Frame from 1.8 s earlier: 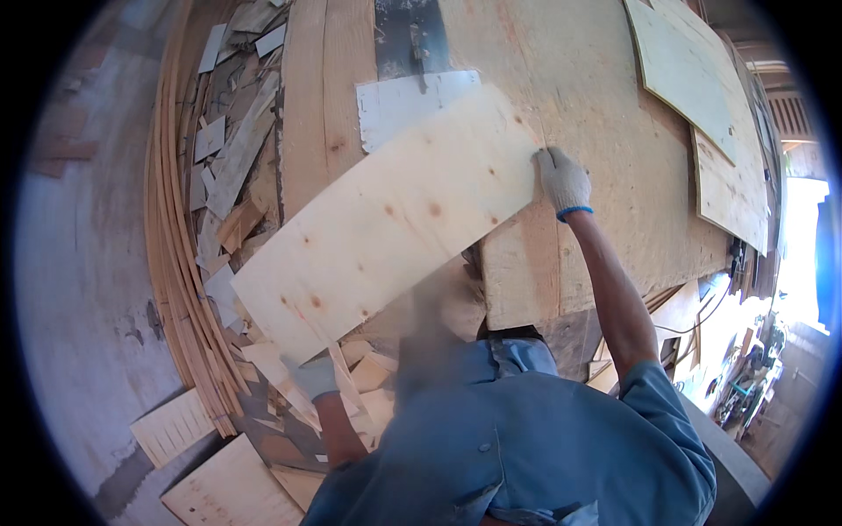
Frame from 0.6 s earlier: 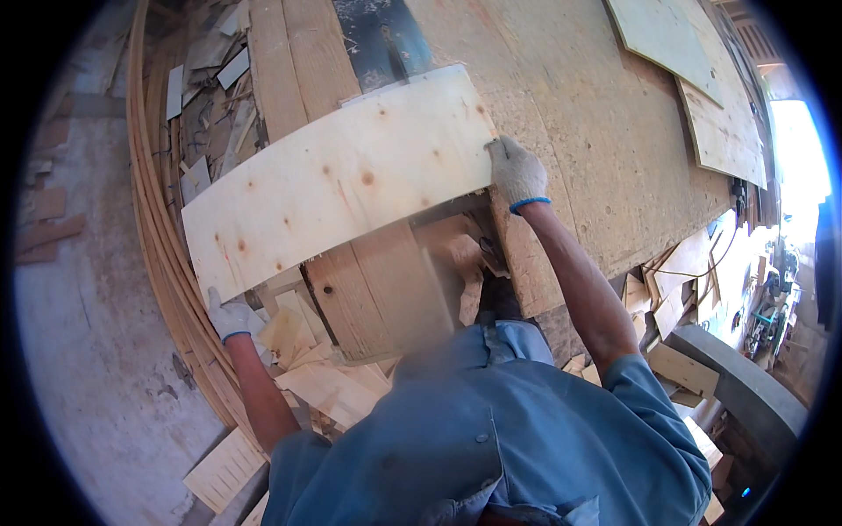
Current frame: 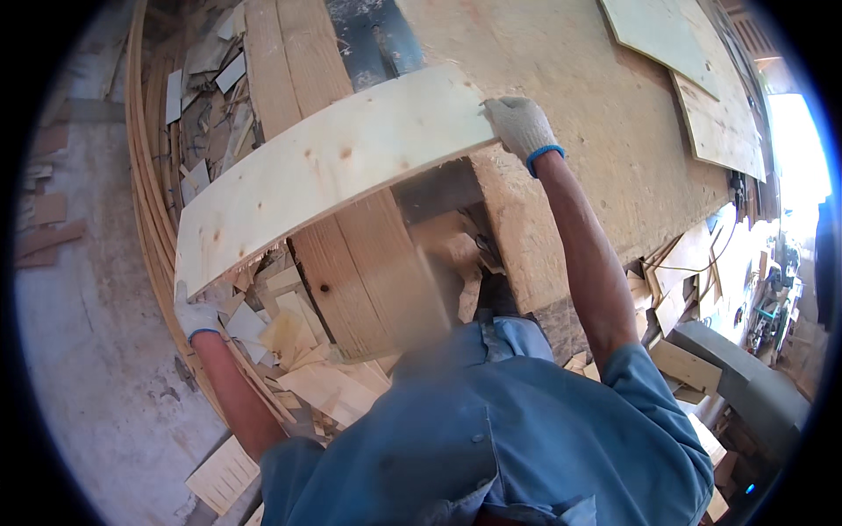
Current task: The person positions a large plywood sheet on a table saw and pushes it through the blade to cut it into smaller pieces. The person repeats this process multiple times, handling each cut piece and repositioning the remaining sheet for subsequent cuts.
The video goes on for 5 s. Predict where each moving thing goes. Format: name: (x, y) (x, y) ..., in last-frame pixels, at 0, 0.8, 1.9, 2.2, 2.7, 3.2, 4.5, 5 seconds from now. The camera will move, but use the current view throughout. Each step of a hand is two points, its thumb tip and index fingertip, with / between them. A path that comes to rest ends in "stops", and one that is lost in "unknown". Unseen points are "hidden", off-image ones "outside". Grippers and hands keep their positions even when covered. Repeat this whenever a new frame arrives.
long narrow plywood board: (326, 160) (401, 207) (536, 196) (574, 205) (548, 171) (490, 124) (469, 94) (462, 73)
left hand: (182, 283)/(187, 279) (246, 351)/(251, 339) (439, 291)/(411, 276) (508, 338)/(496, 322) (516, 323)/(514, 315) (519, 305)/(523, 305) (501, 228)/(519, 238) (490, 199)/(509, 211)
right hand: (487, 106)/(487, 117) (560, 184)/(549, 172) (545, 303)/(534, 307) (608, 294)/(596, 301) (611, 250)/(602, 263) (584, 196)/(579, 199) (562, 156)/(558, 161) (551, 130)/(544, 136)

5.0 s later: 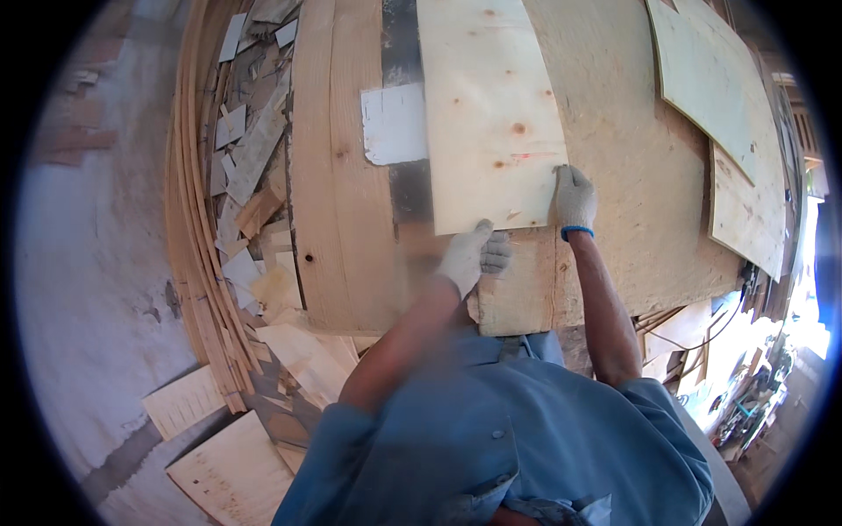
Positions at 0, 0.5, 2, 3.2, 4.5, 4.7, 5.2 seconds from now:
long narrow plywood board: (492, 92) (484, 73) (487, 67) (484, 50) (494, 181) (449, 223) (441, 233)
left hand: (484, 220)/(500, 237) (485, 185)/(500, 202) (480, 143)/(497, 160) (476, 92)/(493, 104) (385, 293)/(395, 283) (295, 320)/(298, 313) (394, 328)/(407, 324)
right hand: (565, 170)/(559, 173) (560, 134)/(557, 139) (558, 99)/(555, 103) (545, 54)/(549, 63) (506, 310)/(500, 294) (582, 235)/(585, 226) (593, 219)/(603, 212)

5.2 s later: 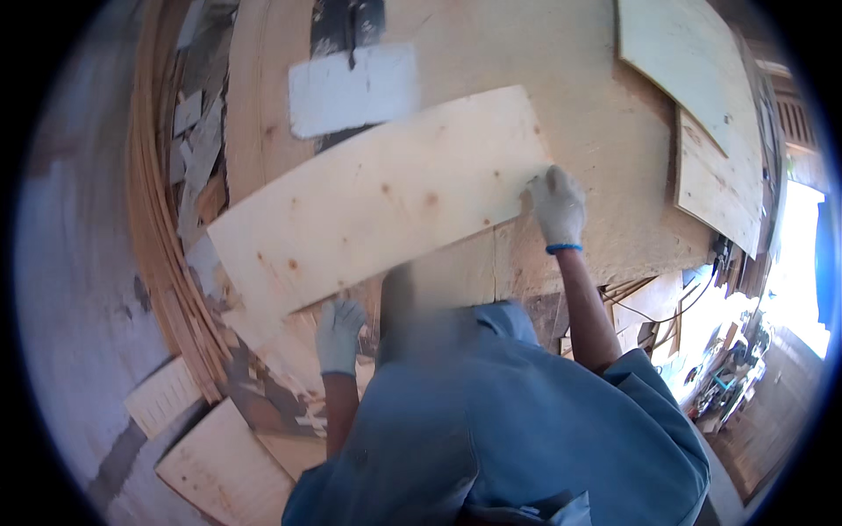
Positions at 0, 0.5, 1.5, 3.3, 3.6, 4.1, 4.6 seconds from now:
long narrow plywood board: (382, 204) (395, 190) (372, 210) (659, 298) stops
square plywood sheet with a brown edge chip: (675, 59) (675, 59) (675, 59) (675, 59) (675, 59) (674, 61) (637, 133)
left hand: (332, 304)/(345, 300) (358, 276)/(374, 265) (352, 302)/(363, 289) (645, 185)/(637, 179) (648, 102)/(635, 102) (644, 76)/(636, 72) (574, 192)/(567, 184)
right hand: (538, 183)/(551, 176) (557, 178)/(558, 178) (531, 321)/(531, 319) (700, 272)/(691, 266) (722, 212)/(714, 205) (728, 173)/(720, 169) (702, 213)/(688, 211)

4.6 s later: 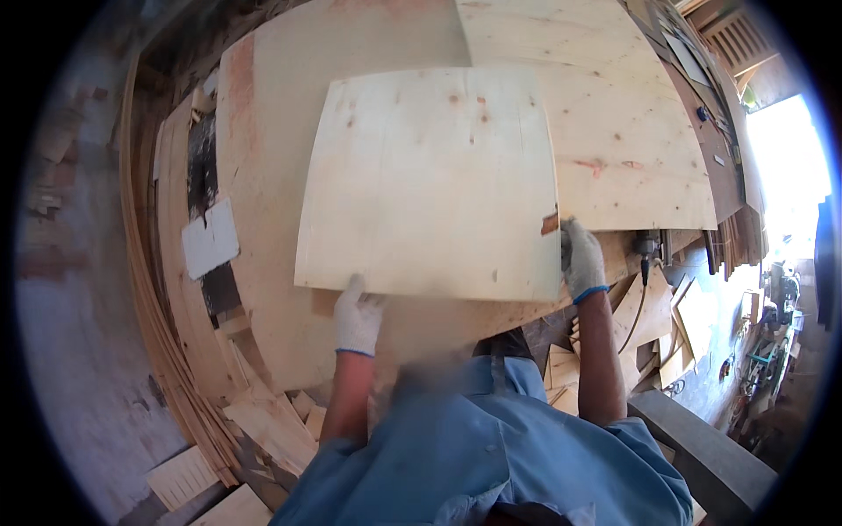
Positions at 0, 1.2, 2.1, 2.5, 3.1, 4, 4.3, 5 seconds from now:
square plywood sheet with a brown edge chip: (432, 178) (322, 298) (273, 339) (269, 354) (278, 349) (349, 257) (349, 251) (328, 265)
left hand: (355, 275)/(361, 267) (282, 432)/(291, 421) (278, 437)/(285, 429) (247, 443)/(257, 438) (235, 425)/(241, 423) (273, 363)/(278, 359) (275, 360)/(279, 357) (250, 362)/(261, 361)
right hand: (570, 221)/(552, 229) (439, 317)/(454, 316) (321, 347)/(329, 337) (312, 365)/(319, 355) (347, 388)/(354, 388) (440, 283)/(459, 295) (440, 274)/(459, 287) (409, 290)/(426, 308)

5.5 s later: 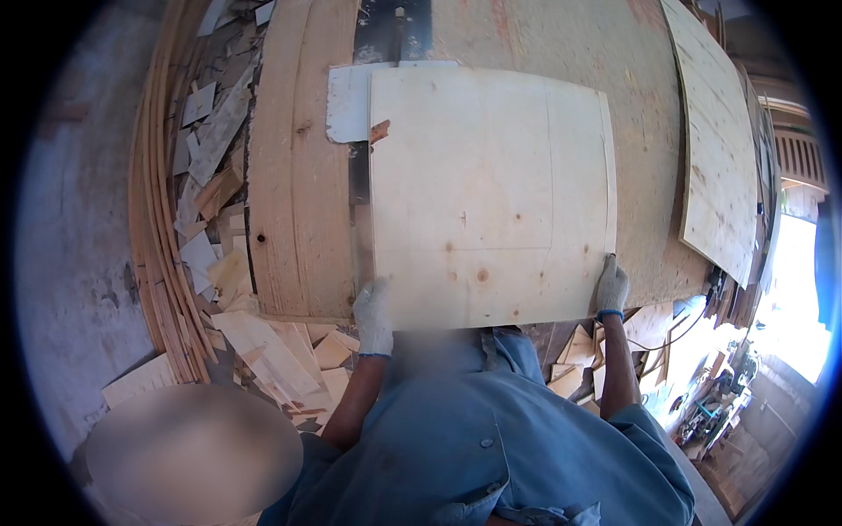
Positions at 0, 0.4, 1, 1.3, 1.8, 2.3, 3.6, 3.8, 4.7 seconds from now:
square plywood sheet with a brown edge chip: (495, 192) (493, 188) (490, 194) (497, 193) (482, 198) (421, 231) (305, 208) (304, 203) (295, 193)
left hand: (380, 280)/(389, 282) (380, 280)/(388, 282) (354, 279)/(365, 276) (322, 271)/(336, 267) (345, 293)/(356, 292) (339, 349)/(366, 347) (199, 256)/(204, 249) (200, 250)/(204, 244) (184, 220)/(197, 218)
right hand: (612, 256)/(606, 270) (611, 250)/(603, 267) (643, 255)/(632, 268) (678, 250)/(660, 257) (598, 275)/(590, 289) (490, 350)/(484, 358) (411, 303)/(414, 306) (408, 299)/(411, 298) (387, 294)/(385, 286)

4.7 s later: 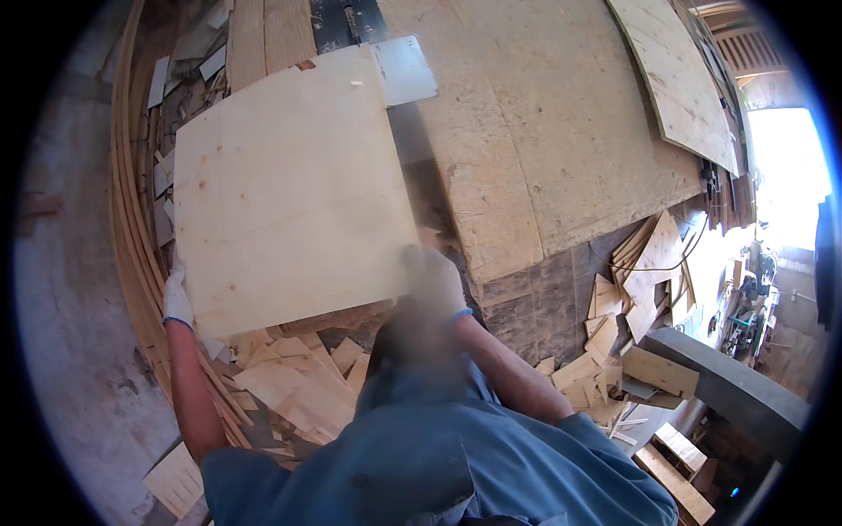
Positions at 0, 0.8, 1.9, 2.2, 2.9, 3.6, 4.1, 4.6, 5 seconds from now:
square plywood sheet with a brown edge chip: (289, 195) (292, 184) (441, 200) (482, 172) (505, 125) (498, 129) (496, 127) (498, 128) (492, 119)
left hand: (179, 260)/(193, 258) (179, 250)/(192, 246) (462, 355)/(471, 355) (401, 316)/(411, 305) (463, 269)/(484, 268) (448, 285)/(465, 285) (474, 277)/(458, 270) (466, 280)/(465, 276) (446, 277)/(445, 277)
right hand: (411, 265)/(407, 259) (413, 248)/(409, 242) (559, 281)/(545, 288) (605, 221)/(595, 235) (622, 145)/(620, 163) (620, 152)/(616, 169) (618, 148)/(616, 163) (623, 160)/(619, 176) (619, 149)/(613, 166)

